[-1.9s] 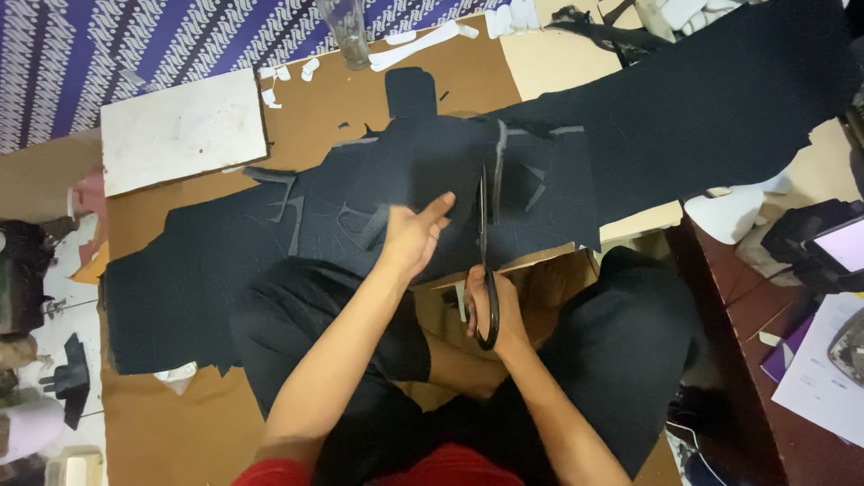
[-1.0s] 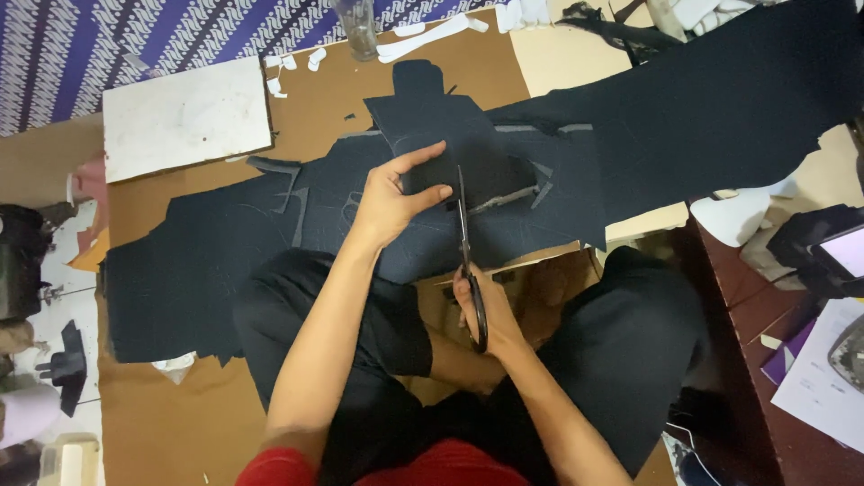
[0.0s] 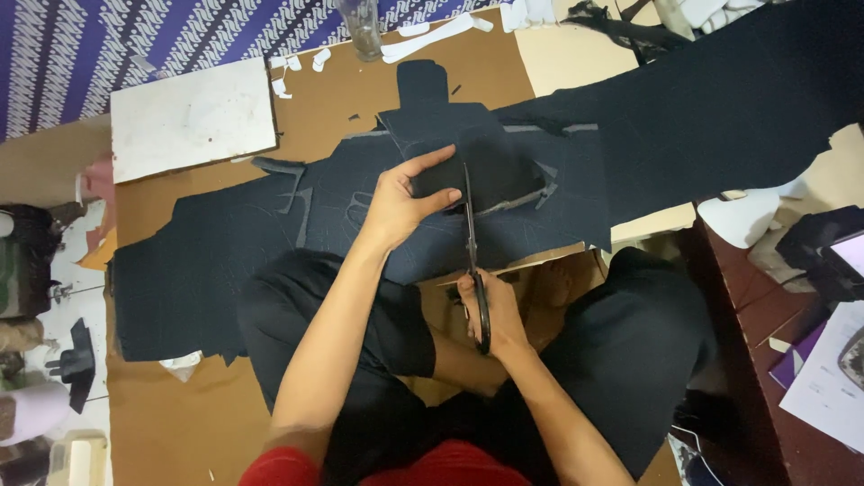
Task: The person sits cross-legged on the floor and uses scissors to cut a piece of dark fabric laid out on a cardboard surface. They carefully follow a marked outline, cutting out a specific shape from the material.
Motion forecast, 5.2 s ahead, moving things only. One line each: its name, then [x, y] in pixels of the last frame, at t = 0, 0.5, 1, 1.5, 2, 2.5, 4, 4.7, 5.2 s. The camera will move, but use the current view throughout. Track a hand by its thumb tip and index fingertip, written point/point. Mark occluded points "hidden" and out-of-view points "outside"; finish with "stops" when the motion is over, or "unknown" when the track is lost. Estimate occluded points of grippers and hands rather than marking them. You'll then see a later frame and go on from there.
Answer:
large black-handled scissors: [473, 254] [475, 248] [477, 249] [482, 243] [485, 244] [479, 236] [465, 229] [467, 235] [466, 237]
dark fabric panel with grey edge: [459, 162] [460, 159] [461, 162] [468, 166] stops
left hand: [464, 197]/[453, 150] [463, 195]/[449, 139] [461, 194]/[447, 139] [472, 206]/[459, 147] [465, 202]/[449, 139] [458, 188]/[442, 133] [447, 172]/[439, 162] [439, 166]/[434, 161] [439, 163]/[434, 161]
right hand: [462, 276]/[461, 300] [461, 269]/[464, 292] [460, 270]/[467, 298] [474, 260]/[470, 288] [476, 265]/[477, 299] [473, 258]/[462, 279] [455, 242]/[452, 236] [460, 254]/[458, 283] [455, 256]/[459, 291]

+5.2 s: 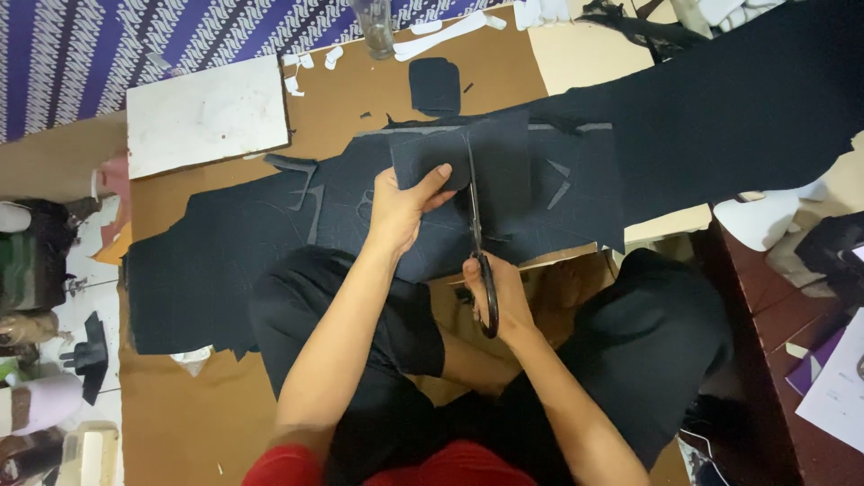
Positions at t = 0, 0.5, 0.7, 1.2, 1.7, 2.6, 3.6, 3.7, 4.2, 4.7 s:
large black-handled scissors: [478, 236] [482, 228] [474, 227] [477, 225] [495, 222] [487, 222] [475, 231] [474, 229] [480, 219] [473, 226]
dark fabric panel with grey edge: [486, 169] [491, 177] [481, 162] [484, 157] [495, 166] [503, 173] [503, 191] stops
left hand: [452, 162]/[447, 159] [463, 176]/[457, 173] [444, 161]/[440, 162] [443, 157]/[444, 161] [455, 164]/[453, 161] [466, 181]/[466, 179] [455, 156]/[428, 122] [457, 158]/[440, 131] [457, 165]/[444, 138] [448, 158]/[431, 126]
right hand: [467, 255]/[470, 291] [474, 245]/[465, 274] [474, 248]/[460, 273] [481, 243]/[457, 270] [498, 236]/[476, 257] [481, 246]/[475, 268] [469, 241]/[459, 282] [467, 241]/[461, 279] [474, 238]/[467, 270] [466, 245]/[463, 274]

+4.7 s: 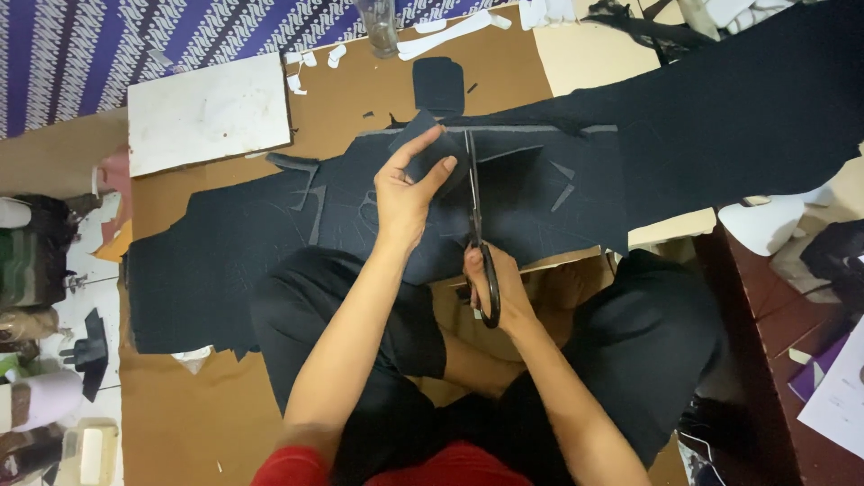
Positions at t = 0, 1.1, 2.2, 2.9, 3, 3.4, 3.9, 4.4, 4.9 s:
large black-handled scissors: [477, 227] [477, 227] [479, 237] [479, 237] [484, 237] [482, 238] [523, 217] [552, 198] [566, 202]
small dark fabric cutout: [432, 149] [423, 143] [444, 161] [446, 166] [453, 174] [453, 178] [458, 208] [459, 213] [441, 139]
left hand: [452, 159]/[436, 126] [445, 160]/[432, 104] [466, 190]/[457, 121] [472, 199]/[462, 123] [481, 209]/[473, 136] [482, 211]/[474, 140] [469, 229]/[464, 186] [461, 184]/[455, 148] [439, 149]/[421, 146]
right hand: [470, 246]/[465, 276] [477, 246]/[469, 285] [464, 262]/[468, 287] [459, 263]/[470, 284] [468, 254]/[470, 278] [466, 256]/[474, 289] [496, 233]/[493, 258] [463, 250]/[488, 232] [502, 222]/[522, 223]

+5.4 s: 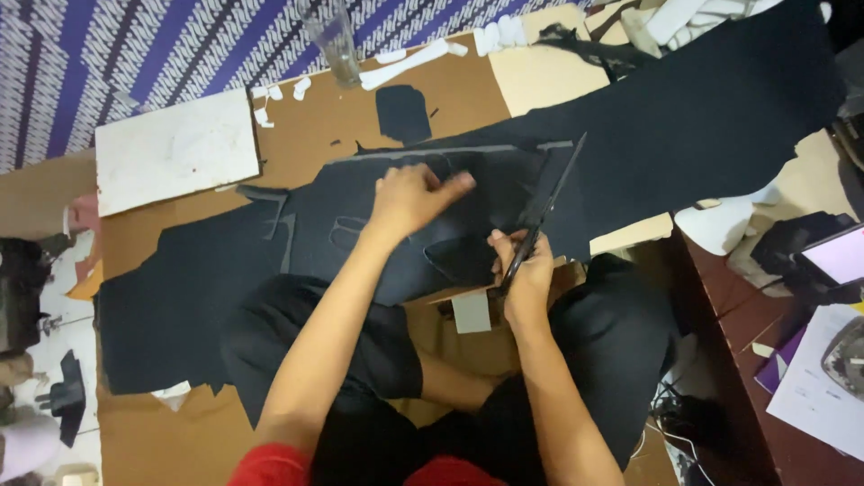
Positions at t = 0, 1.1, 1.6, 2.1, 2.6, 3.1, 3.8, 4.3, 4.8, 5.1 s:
large black-handled scissors: [544, 216] [572, 210] [571, 196] [578, 202] [554, 225] [481, 294] [454, 315] stops
dark fabric panel with grey edge: [486, 205] [507, 191] [481, 191] [490, 192] [473, 209] [410, 213] [419, 247] [414, 243] stops
left hand: [477, 178]/[438, 195] [463, 216]/[437, 195] [448, 193]/[434, 181] [391, 178]/[412, 180] [453, 256]/[439, 179] [404, 225]/[417, 179] [413, 251]/[434, 208] stops
right hand: [491, 232]/[509, 237] [494, 217]/[530, 198] [504, 221]/[532, 212] [515, 223]/[539, 216] [489, 235]/[514, 231] [473, 310]/[459, 321] [450, 341]/[444, 349] [446, 338]/[446, 348] [442, 334]/[457, 355] [442, 337]/[460, 360]

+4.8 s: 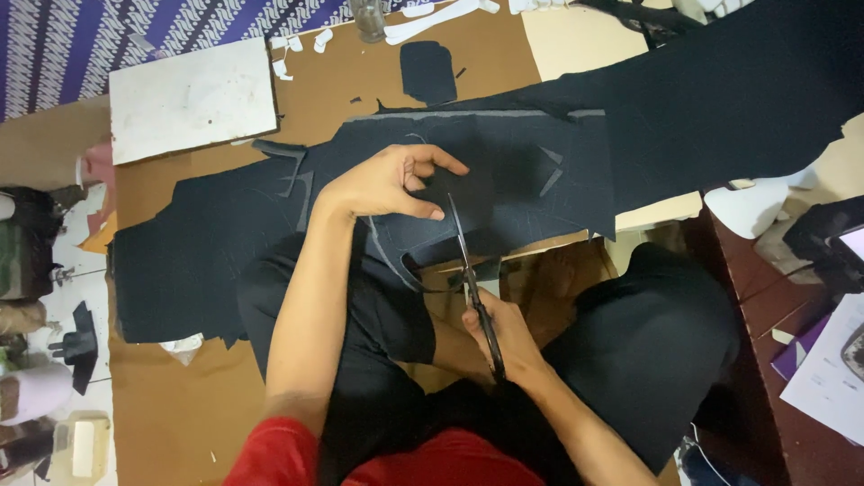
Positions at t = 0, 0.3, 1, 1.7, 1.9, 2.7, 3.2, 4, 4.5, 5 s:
large black-handled scissors: [471, 278] [470, 279] [476, 276] [476, 275] [477, 275] [489, 254] [519, 196] [575, 195] [566, 186] [489, 255]
dark fabric panel with grey edge: [435, 205] [434, 207] [443, 214] [444, 219] [441, 219] [433, 212] [446, 222] [483, 171] [475, 184] [418, 155]
left hand: [435, 215]/[458, 172] [439, 216]/[461, 171] [450, 230]/[470, 183] [449, 236]/[470, 184] [445, 236]/[469, 187] [447, 220]/[467, 145] [469, 260]/[500, 175] [488, 185]/[469, 159] [500, 199]/[495, 165] [451, 165]/[434, 108]
right hand: [460, 301]/[472, 324] [458, 305]/[474, 329] [460, 302]/[474, 331] [469, 304]/[474, 329] [475, 307]/[479, 331] [484, 270]/[501, 305] [464, 221]/[478, 225] [497, 209]/[521, 203] [493, 211]/[514, 200] [480, 273]/[467, 285]

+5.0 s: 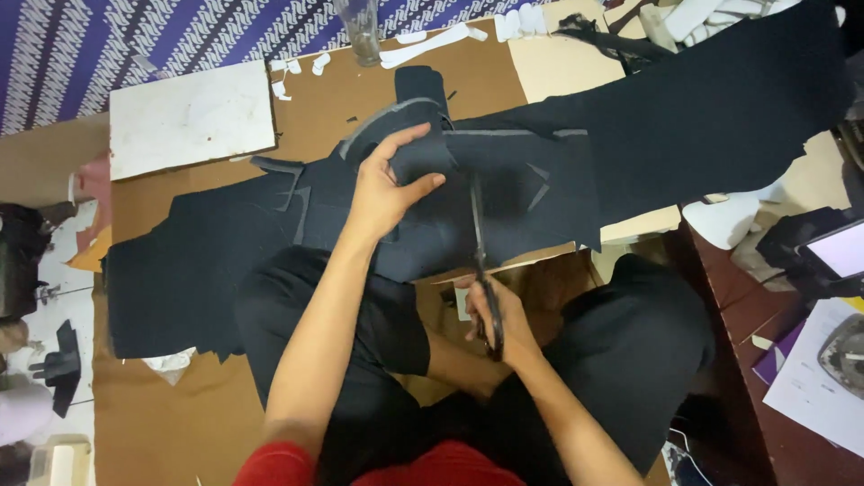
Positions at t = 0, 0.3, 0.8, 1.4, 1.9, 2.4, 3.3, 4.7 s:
large black-handled scissors: [481, 265] [472, 258] [470, 256] [470, 257] [473, 253] [477, 250] [489, 242] [483, 251]
dark fabric panel with grey edge: [412, 169] [420, 171] [427, 175] [427, 173] [437, 178] [441, 178] [461, 184] [452, 180]
left hand: [443, 178]/[427, 125] [444, 185]/[433, 135] [454, 189]/[444, 142] [455, 193]/[446, 145] [459, 191]/[445, 143] [463, 194]/[451, 145] [479, 210]/[470, 160] [443, 178]/[415, 112]
right hand: [472, 282]/[460, 295] [463, 277]/[453, 288] [462, 276]/[458, 299] [454, 279]/[460, 298] [460, 273]/[460, 290] [465, 269]/[464, 293] [474, 259]/[471, 284] [474, 269]/[473, 298]

